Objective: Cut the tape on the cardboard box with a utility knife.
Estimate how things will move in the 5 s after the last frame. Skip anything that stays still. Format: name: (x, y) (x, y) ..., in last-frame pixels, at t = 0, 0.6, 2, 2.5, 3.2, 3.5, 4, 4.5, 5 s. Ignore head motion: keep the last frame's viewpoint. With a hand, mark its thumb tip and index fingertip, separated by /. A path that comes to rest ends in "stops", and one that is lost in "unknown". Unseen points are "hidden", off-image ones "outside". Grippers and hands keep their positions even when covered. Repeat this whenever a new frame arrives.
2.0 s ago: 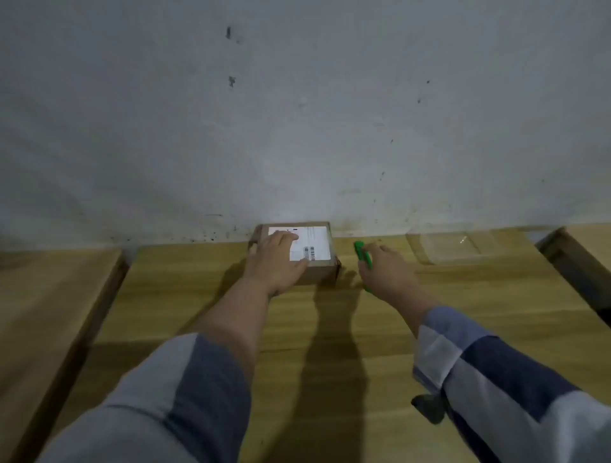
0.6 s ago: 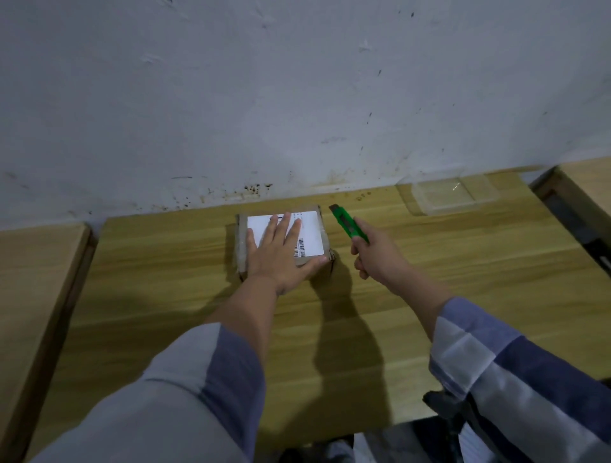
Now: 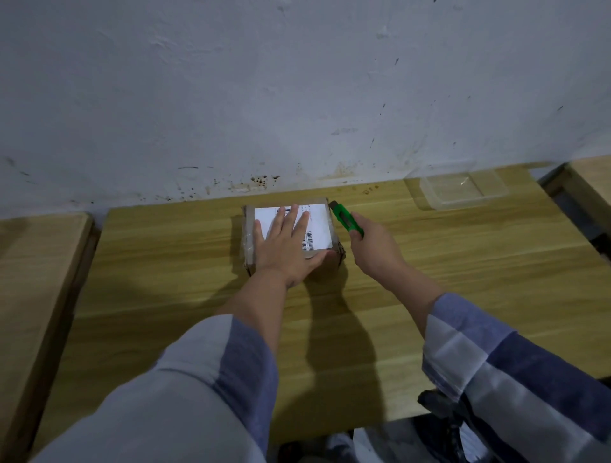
cardboard box: (291, 239) (291, 237) (292, 235) (300, 231) (315, 248) stops
green utility knife: (347, 221) (343, 217) (369, 237) (377, 210) (372, 247) (371, 246) (367, 246) (369, 272) (381, 295)
left hand: (328, 246)/(305, 207) (327, 248)/(305, 208) (317, 222)/(304, 194) (317, 223)/(304, 192) (338, 251)/(299, 219) (353, 284)/(325, 229) stops
right hand: (355, 227)/(354, 207) (352, 223)/(349, 205) (336, 244)/(348, 235) (346, 218)/(355, 215) (377, 254)/(373, 239) (379, 252)/(377, 237) (377, 253)/(372, 235) (379, 280)/(373, 259) (397, 306)/(387, 282)

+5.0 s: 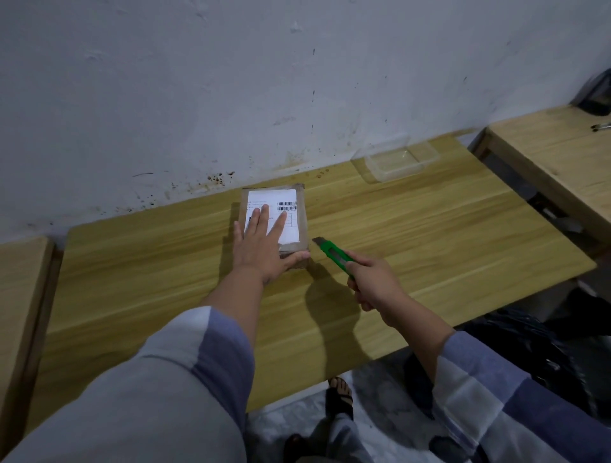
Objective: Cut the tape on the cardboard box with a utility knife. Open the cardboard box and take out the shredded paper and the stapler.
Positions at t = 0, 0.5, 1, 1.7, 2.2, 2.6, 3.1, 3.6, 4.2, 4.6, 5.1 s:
cardboard box: (274, 225) (275, 218) (275, 219) (274, 220) (276, 221) (275, 221) (277, 223) (277, 219) (275, 226) (282, 242) (284, 261)
green utility knife: (336, 255) (318, 216) (324, 211) (290, 239) (302, 235) (345, 228) (352, 223) (336, 197) stops
left hand: (310, 252)/(283, 209) (314, 245)/(285, 203) (278, 252)/(270, 214) (280, 254)/(265, 212) (282, 254)/(266, 212) (282, 250)/(266, 212) (315, 217)/(282, 190) (312, 217)/(281, 187) (310, 228)/(287, 192) (304, 264)/(296, 227) (280, 289)/(265, 247)
right hand: (351, 261)/(340, 244) (308, 219)/(316, 203) (327, 214)/(325, 195) (298, 230)/(290, 223) (315, 221)/(302, 217) (357, 222)/(351, 216) (355, 224)/(355, 205) (339, 198)/(345, 192) (303, 187)/(294, 183) (331, 231)/(326, 220) (310, 279)/(312, 256)

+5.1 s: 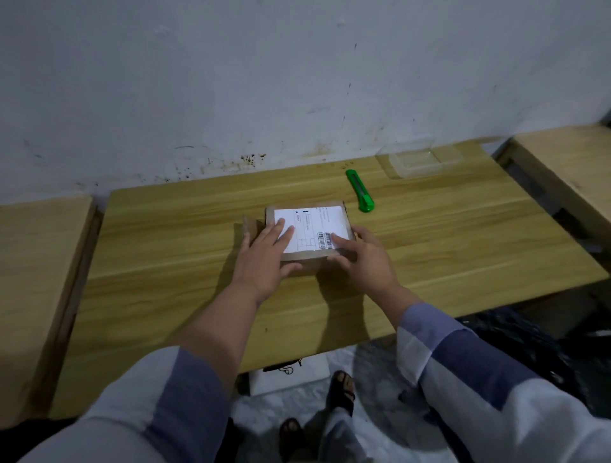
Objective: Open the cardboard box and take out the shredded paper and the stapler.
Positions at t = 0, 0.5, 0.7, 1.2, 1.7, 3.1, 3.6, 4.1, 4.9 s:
cardboard box: (308, 236) (312, 232) (313, 232) (309, 211) stops
bunch of shredded white paper: hidden (311, 237) (311, 237) (311, 237) (311, 237) (311, 239) (310, 211) (408, 184) (471, 232)
left hand: (301, 261)/(291, 222) (297, 231)/(280, 204) (289, 212)/(268, 189) (257, 171)/(249, 136) (267, 152)/(265, 121) (311, 255)/(298, 216) (304, 232)/(300, 195) (402, 208)/(402, 181) (476, 251)/(459, 199)
right hand: (330, 256)/(333, 235) (340, 222)/(347, 206) (339, 205)/(363, 179) (352, 148)/(343, 128) (342, 145)/(333, 125) (317, 242)/(310, 215) (315, 218)/(313, 197) (416, 195)/(411, 173) (491, 248)/(467, 208)

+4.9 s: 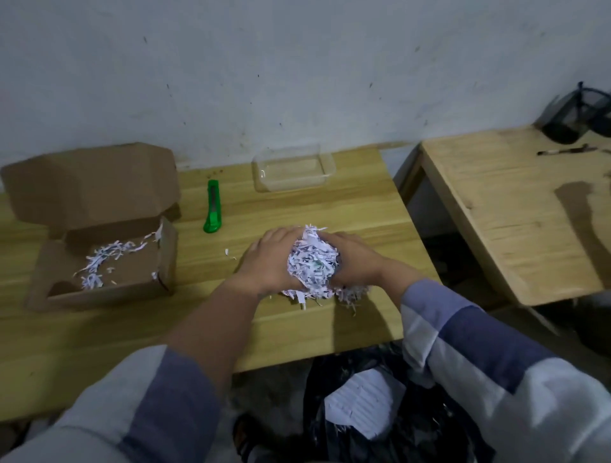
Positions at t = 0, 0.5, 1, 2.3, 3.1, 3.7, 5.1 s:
bunch of shredded white paper: (313, 263) (322, 276) (332, 282) (327, 281) (331, 280) (331, 280) (326, 284)
mint green stapler: hidden hidden hidden (315, 209) (317, 195) (340, 189) (352, 197)
left hand: (306, 288)/(302, 225) (290, 290)/(300, 266) (313, 267)/(309, 251) (299, 282)/(285, 251) (312, 226)/(300, 218) (305, 236)/(307, 239) (290, 276)/(285, 250)
right hand: (325, 285)/(316, 233) (338, 262)/(335, 256) (340, 250)/(341, 248) (318, 200)/(314, 194) (323, 182)/(326, 184) (344, 177)/(347, 176) (306, 280)/(305, 266)

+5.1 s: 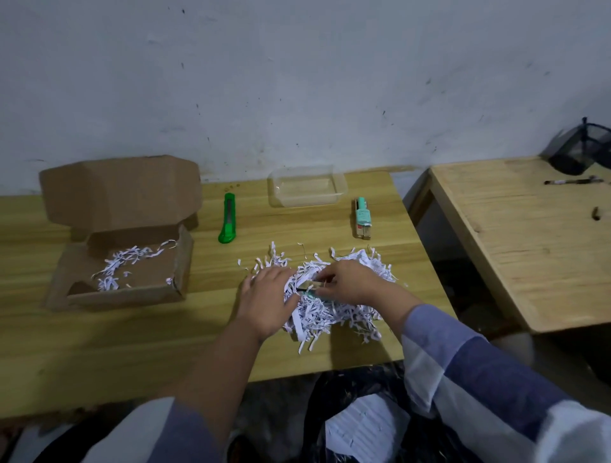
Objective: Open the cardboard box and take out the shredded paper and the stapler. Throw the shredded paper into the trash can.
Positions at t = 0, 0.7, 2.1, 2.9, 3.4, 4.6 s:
bunch of shredded white paper: (334, 298) (335, 300) (329, 297) (329, 292) (457, 357) (376, 447)
mint green stapler: (315, 288) (328, 252) (328, 225) stops
left hand: (299, 288)/(295, 263) (314, 266)/(293, 233) (315, 285)/(304, 252) (305, 308)/(325, 261) (418, 386)/(462, 339) (388, 448)/(387, 428)
right hand: (314, 293)/(314, 280) (332, 243)/(330, 246) (344, 250)/(346, 237) (353, 304)/(336, 263) (470, 399)/(469, 353) (399, 452)/(396, 432)

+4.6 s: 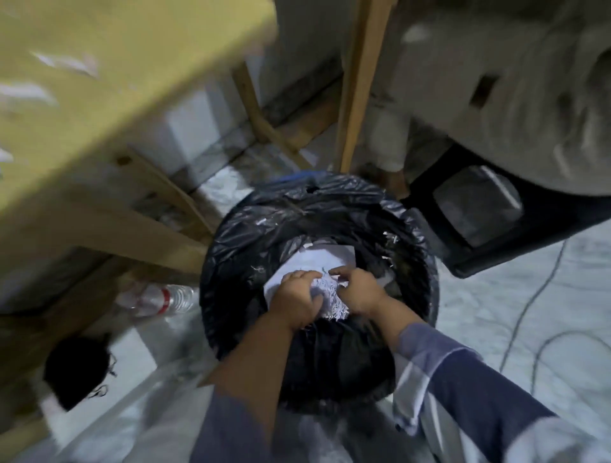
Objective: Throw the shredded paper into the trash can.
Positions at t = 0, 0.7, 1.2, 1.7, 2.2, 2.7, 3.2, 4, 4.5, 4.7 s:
bunch of shredded white paper: (329, 296) (311, 297) stops
small bunch of paper scraps: hidden outside outside outside outside outside (3, 108) outside outside outside
left hand: (322, 292)/(318, 273) outside outside outside outside outside outside outside outside outside
right hand: (338, 288)/(329, 270) outside outside outside outside outside outside outside outside outside

